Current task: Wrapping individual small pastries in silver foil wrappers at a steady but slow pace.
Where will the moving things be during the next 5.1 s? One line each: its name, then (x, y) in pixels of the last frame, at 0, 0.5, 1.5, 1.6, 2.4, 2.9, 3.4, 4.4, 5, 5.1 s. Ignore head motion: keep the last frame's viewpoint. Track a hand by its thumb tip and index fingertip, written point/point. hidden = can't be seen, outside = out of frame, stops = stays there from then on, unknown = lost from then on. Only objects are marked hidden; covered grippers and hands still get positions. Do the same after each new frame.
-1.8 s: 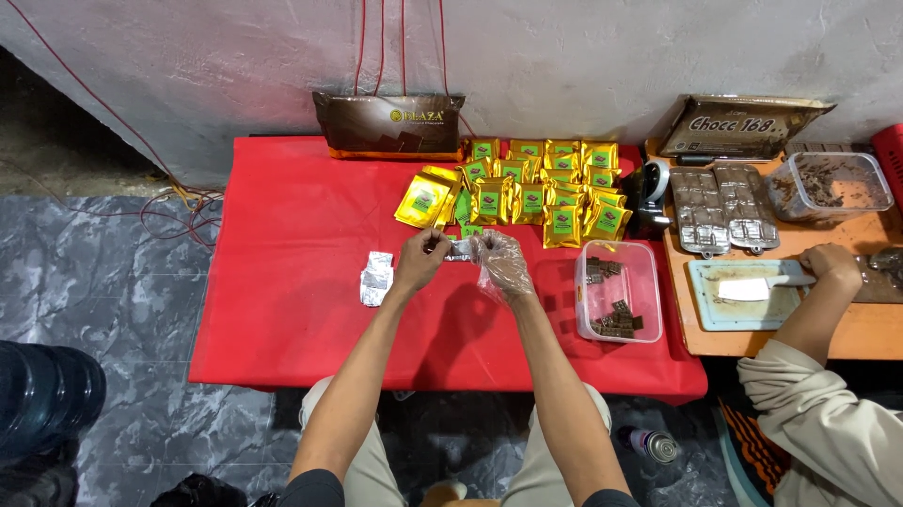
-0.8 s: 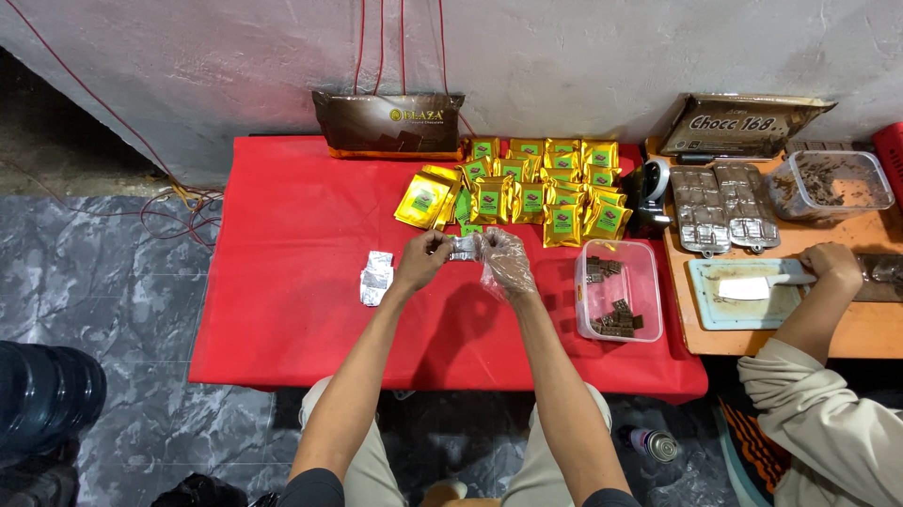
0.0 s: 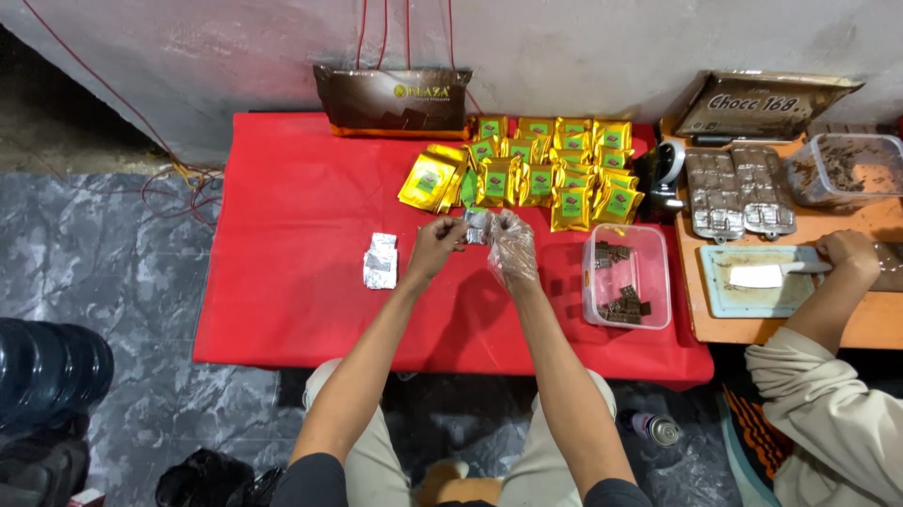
small chocolate in silver foil: (477, 227) (462, 233) (463, 239) (465, 239) (470, 235) (473, 229) (473, 227) (472, 219) (478, 230) (477, 229)
left hand: (467, 226)/(467, 227) (456, 223)/(457, 221) (458, 236)/(465, 230) (462, 240)/(469, 235) (465, 233)/(468, 230) (468, 229)/(467, 225) (471, 223)/(475, 209) (459, 212)/(461, 210) (465, 235)/(470, 210) (464, 234)/(469, 208)
right hand: (490, 210)/(490, 224) (466, 229)/(468, 232) (458, 230)/(464, 216) (454, 227)/(457, 229) (457, 229)/(464, 218) (510, 205)/(465, 215) (497, 223)/(488, 211) (476, 217)/(478, 217) (479, 225)/(482, 226) (481, 224)/(483, 223)

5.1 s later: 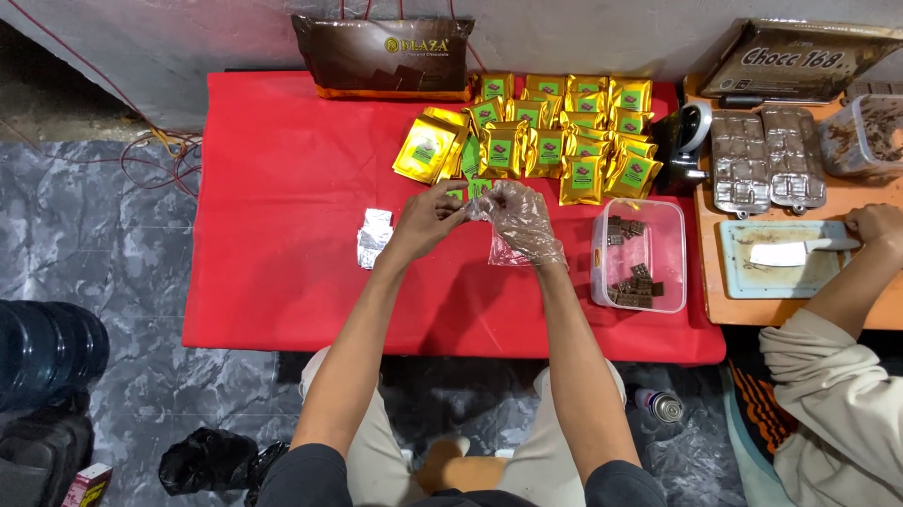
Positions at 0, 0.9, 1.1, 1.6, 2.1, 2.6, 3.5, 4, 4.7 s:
small chocolate in silver foil: (478, 208) (479, 206) (479, 205) (477, 201) (476, 201) (461, 196) stops
left hand: (464, 215)/(470, 185) (472, 210)/(470, 178) (469, 210)/(466, 177) (467, 205)/(456, 173) (471, 209)/(464, 176) (458, 184)/(455, 171) (462, 191)/(466, 175) (458, 185)/(462, 185) (464, 189)/(465, 172)
right hand: (483, 201)/(485, 201) (472, 189)/(473, 191) (472, 188)/(472, 192) (457, 188)/(460, 171) (513, 164)/(465, 182) (455, 201)/(457, 201) (467, 199)/(468, 202) stops

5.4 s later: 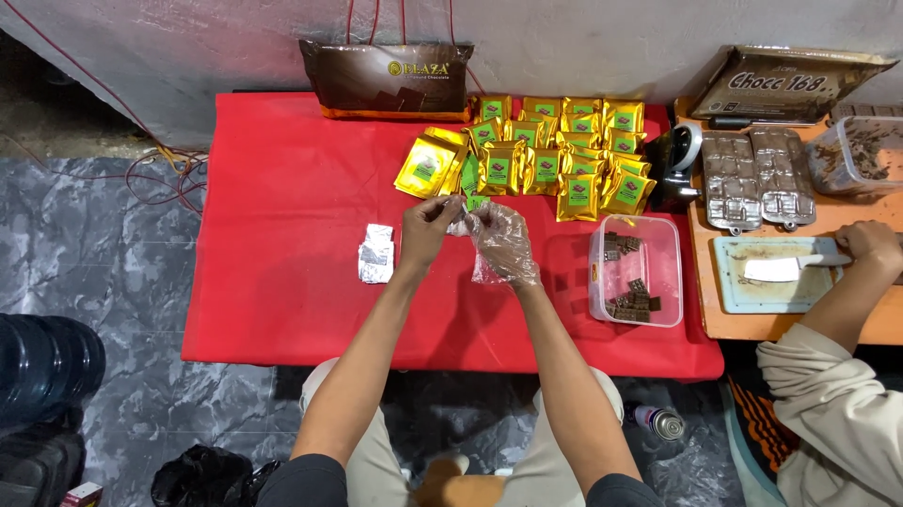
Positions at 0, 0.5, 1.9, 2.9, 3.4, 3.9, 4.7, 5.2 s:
left hand: (461, 200)/(463, 196) (464, 202)/(463, 183) (468, 198)/(469, 185) (463, 202)/(462, 185) (461, 198)/(461, 193) (459, 200)/(450, 181) (465, 199)/(466, 192) (461, 198)/(455, 186)

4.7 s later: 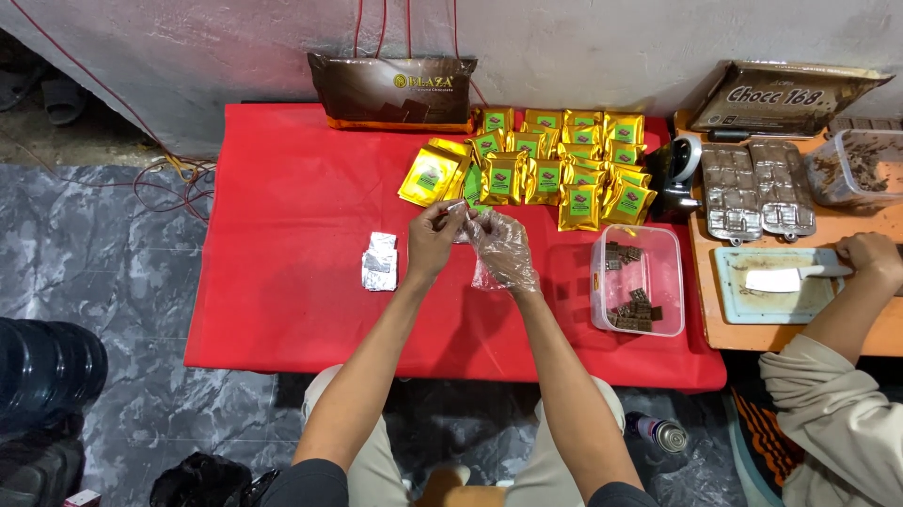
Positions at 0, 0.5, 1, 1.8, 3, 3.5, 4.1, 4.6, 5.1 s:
small chocolate in silver foil: (461, 214) (463, 213) (464, 214) (462, 218) (462, 217) (462, 216) (463, 216) (499, 203) (511, 238)
left hand: (468, 207)/(469, 201) (464, 206)/(458, 194) (464, 214)/(469, 195) (459, 205)/(462, 216) (450, 199)/(462, 208) (461, 216)/(468, 201) (462, 204)/(466, 205) (397, 184)/(436, 188) (390, 184)/(430, 187)
right hand: (465, 221)/(464, 228) (462, 218)/(460, 226) (464, 221)/(461, 228) (464, 221)/(461, 227) (463, 221)/(463, 224) (461, 220)/(459, 226) (464, 218)/(463, 222) (500, 208)/(497, 220) (510, 257)/(510, 255)

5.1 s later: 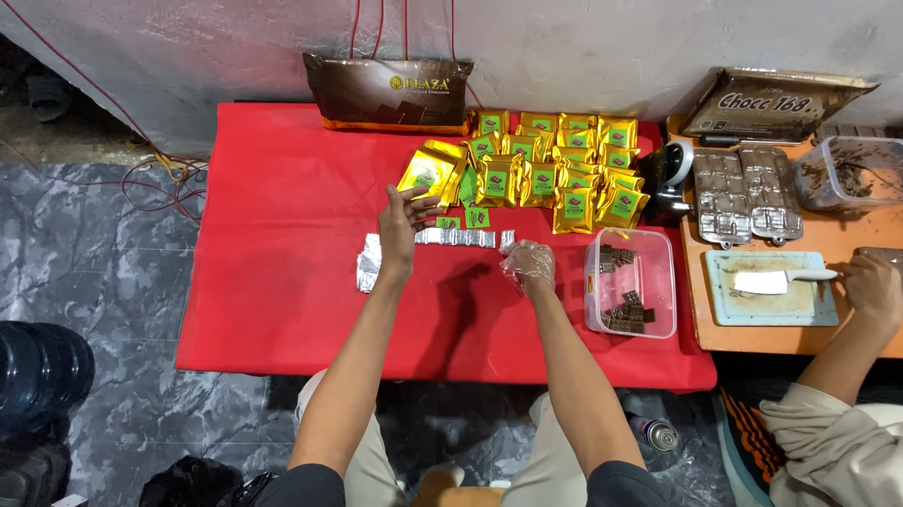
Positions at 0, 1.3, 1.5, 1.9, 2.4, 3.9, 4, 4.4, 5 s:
silver foil wrapper sheet: (370, 263) (370, 263) (370, 263) (379, 261) (414, 224) (473, 231) (474, 232) stops
left hand: (388, 185)/(427, 189) (392, 193)/(392, 186) (387, 209)/(380, 198) (381, 242)/(367, 245) (402, 207)/(399, 207) (467, 244)/(473, 217) stops
right hand: (505, 258)/(505, 256) (510, 233)/(510, 230) (504, 240)/(499, 240) (496, 247)/(490, 244) (477, 234)/(476, 231) (550, 243)/(553, 255) (600, 252)/(603, 258) (608, 303)/(604, 291) (600, 313)/(598, 309)

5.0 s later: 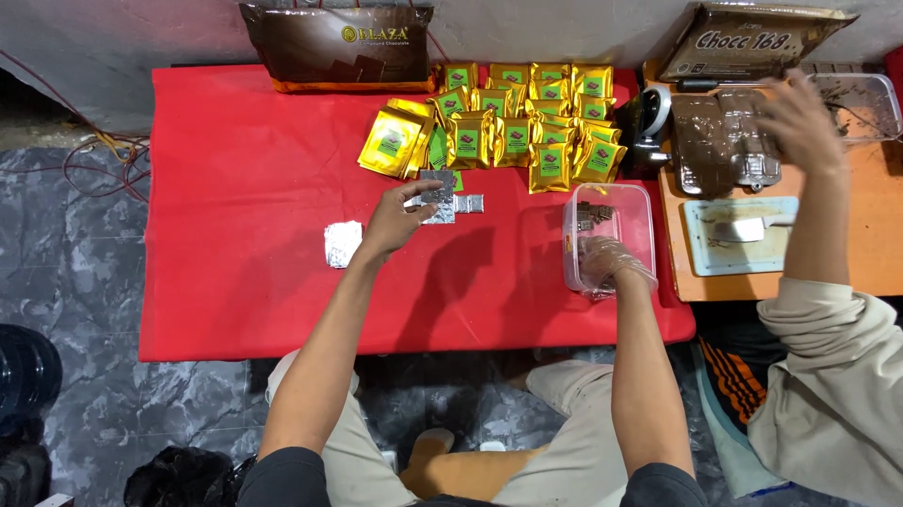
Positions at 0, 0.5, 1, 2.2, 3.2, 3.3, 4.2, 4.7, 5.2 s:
small brown chocolate piece: hidden hidden hidden (579, 247) (466, 185) (461, 192) (441, 193) stops
left hand: (435, 210)/(442, 180) (434, 210)/(441, 179) (434, 210)/(440, 180) (430, 208)/(436, 178) (432, 205)/(436, 172) (436, 208)/(438, 172) (434, 204)/(420, 150) (440, 195)/(437, 183) (441, 195)/(436, 188)
right hand: (577, 274)/(577, 270) (586, 247)/(581, 241) (573, 267)/(578, 254) (582, 255)/(581, 252) (470, 189)/(468, 179) (463, 195)/(467, 181) (450, 196)/(454, 189) (446, 194)/(453, 202) (444, 186)/(449, 199)

